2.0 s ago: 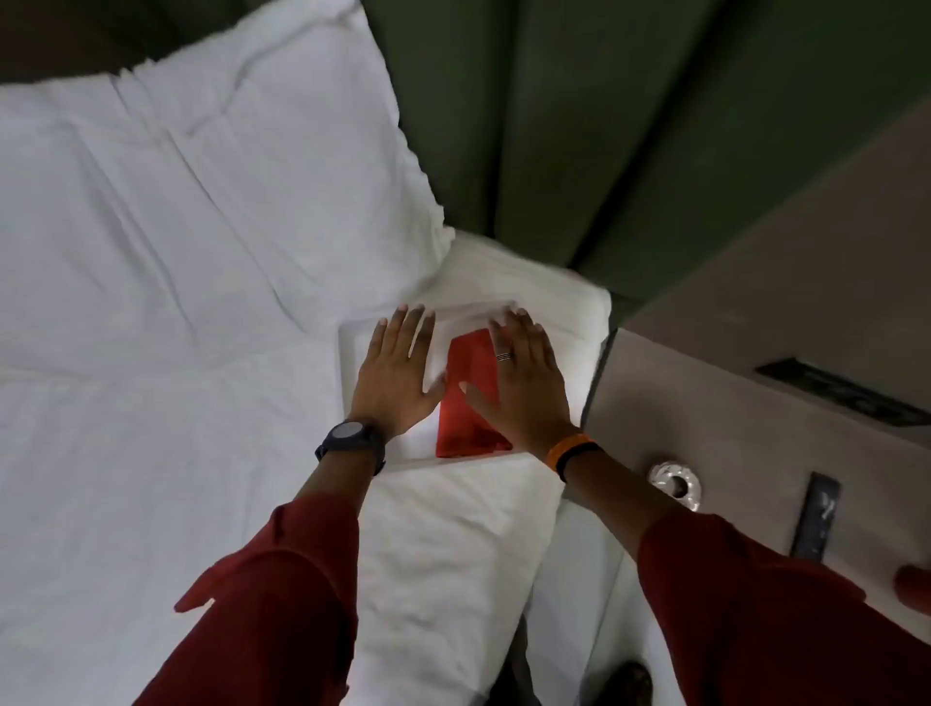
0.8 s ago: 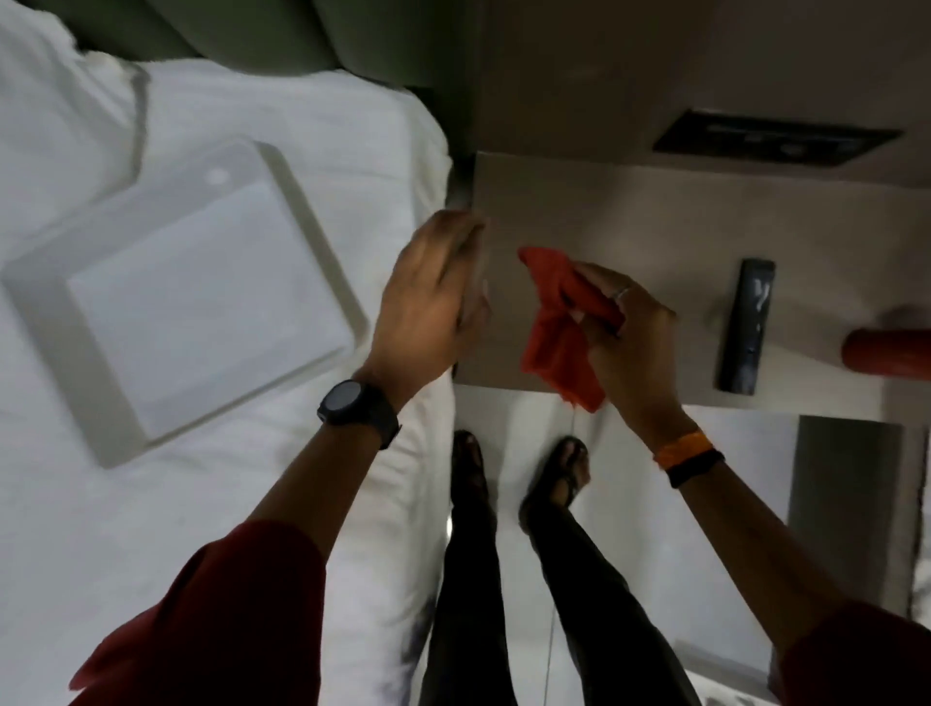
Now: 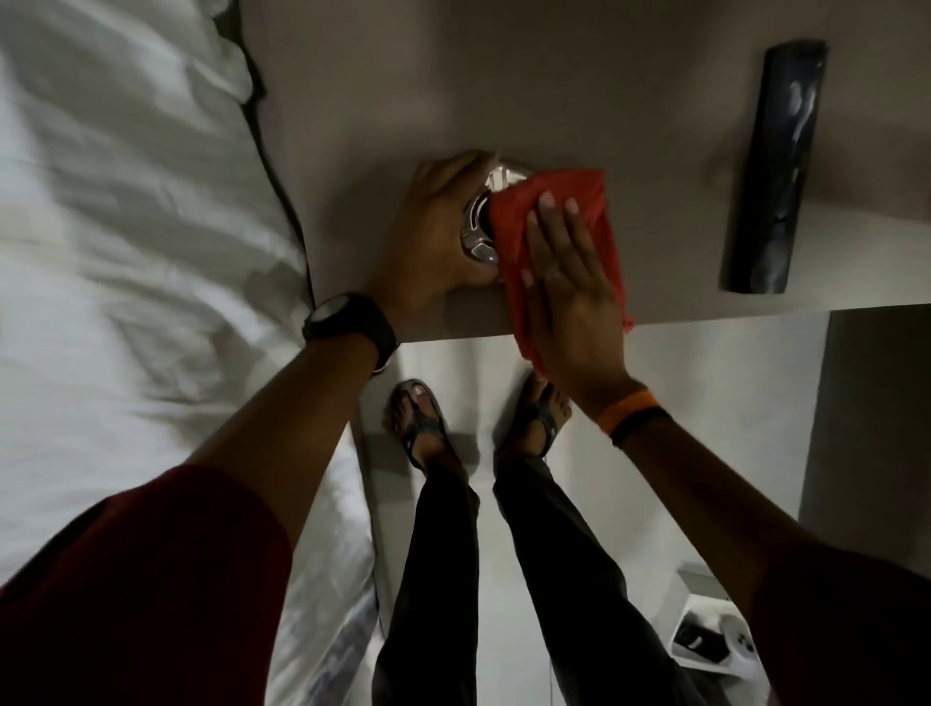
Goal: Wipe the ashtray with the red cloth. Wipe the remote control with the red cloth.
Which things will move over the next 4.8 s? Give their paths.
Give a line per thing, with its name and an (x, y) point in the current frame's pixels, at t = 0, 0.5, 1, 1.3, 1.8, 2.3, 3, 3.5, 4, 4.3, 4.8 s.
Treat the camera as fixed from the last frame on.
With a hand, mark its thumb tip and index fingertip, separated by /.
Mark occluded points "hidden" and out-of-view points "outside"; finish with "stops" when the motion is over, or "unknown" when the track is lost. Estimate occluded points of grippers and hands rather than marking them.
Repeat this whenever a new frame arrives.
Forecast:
red cloth: (560, 255) (549, 204) (584, 226) (579, 195) (586, 199) (588, 249) (734, 347) (813, 227) (814, 216) (801, 126) (776, 246)
black remote control: (775, 167) (775, 167) (775, 167) (775, 167) (775, 167) (775, 167) (775, 167) (798, 141) (800, 105) (773, 186) (789, 160)
left hand: (505, 266)/(485, 165) (524, 295)/(475, 191) (524, 263)/(494, 173) (525, 263)/(482, 173) (512, 299)/(474, 197) (531, 285)/(488, 187) (608, 280)/(561, 185) (772, 161)/(743, 160) (743, 172)/(782, 194) (760, 160)/(796, 167) (758, 177)/(804, 213)
right hand: (527, 266)/(540, 213) (532, 205)/(533, 156) (549, 272)/(550, 215) (542, 216)/(554, 163) (568, 204)/(553, 165) (534, 256)/(551, 201) (811, 342)/(837, 299) (789, 247)/(804, 200) (833, 250)/(850, 192) (819, 123)/(824, 71) (800, 270)/(811, 207)

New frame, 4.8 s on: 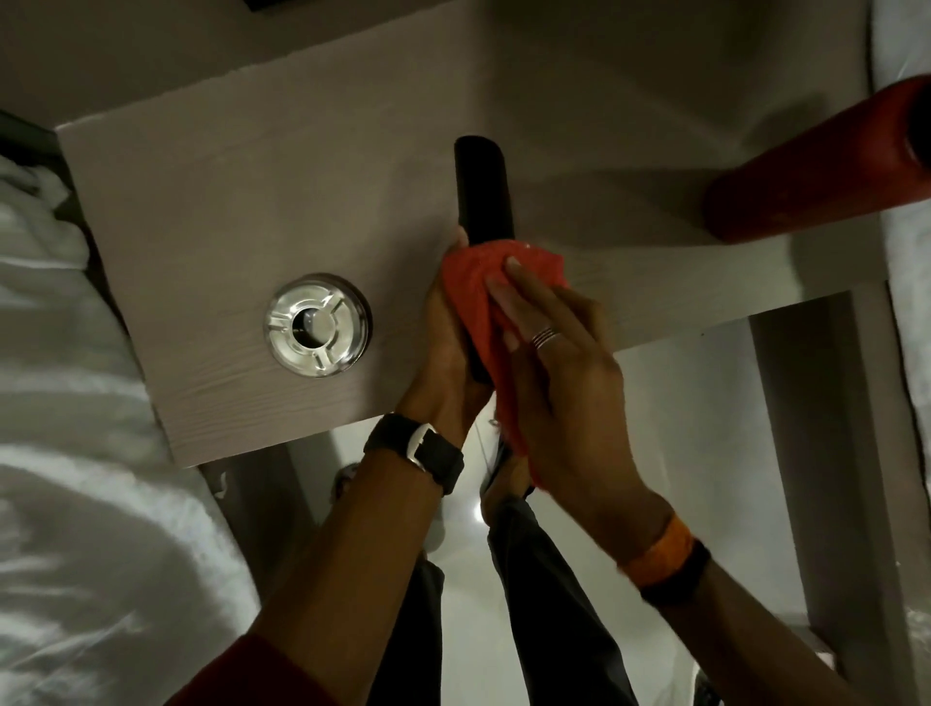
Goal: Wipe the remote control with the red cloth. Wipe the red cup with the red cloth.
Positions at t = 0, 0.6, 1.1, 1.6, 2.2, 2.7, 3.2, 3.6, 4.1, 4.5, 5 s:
red cloth: (498, 313) (600, 227) (632, 295) (678, 371) (818, 115) (760, 154) (820, 105) (841, 161) (818, 182) (810, 122) (781, 199)
black remote control: (487, 237) (508, 256) (507, 251) (511, 261) stops
red bottle with black lid: (832, 163) (832, 163) (832, 163) (832, 163) (672, 102) (656, 136) (731, 76) (790, 92) (793, 81) (831, 32) outside
left hand: (479, 253)/(531, 275) (518, 251)/(509, 233) (543, 238)/(481, 229) (782, 96)/(722, 40) (808, 88)/(836, 35) (681, 111)/(774, 84) outside outside (916, 14)/outside outside outside
right hand: (504, 336)/(503, 277) (644, 182)/(632, 168) (630, 284)/(643, 237) (682, 413)/(651, 364) (869, 110)/(875, 75) (882, 115)/(817, 126) (787, 142)/(860, 86) (885, 174)/(893, 136) (800, 184)/(810, 183) (833, 160)/(875, 124) (687, 208)/(711, 162)

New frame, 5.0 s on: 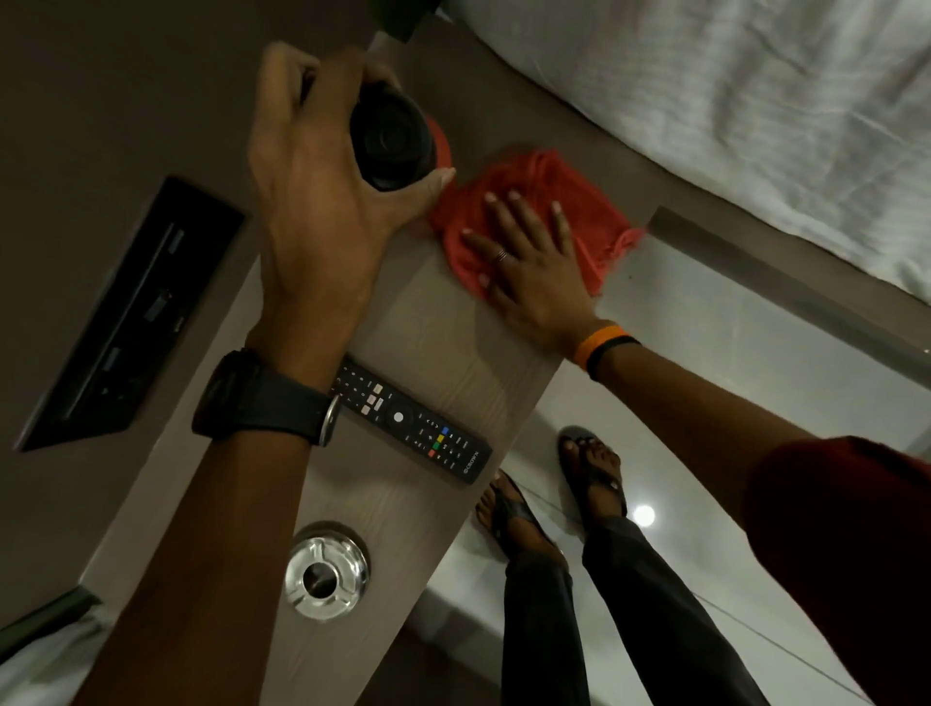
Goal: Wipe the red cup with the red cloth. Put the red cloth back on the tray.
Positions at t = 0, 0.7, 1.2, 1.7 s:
red cloth: (535, 221) (537, 319) (249, 654) hidden
red bottle with black lid: (407, 146) (477, 201) (306, 466) hidden
left hand: (460, 168)/(382, 101) (504, 223)/(389, 120) (212, 670)/(226, 646) unknown
right hand: (483, 280)/(471, 238) (550, 356)/(536, 316) outside/(245, 555) unknown

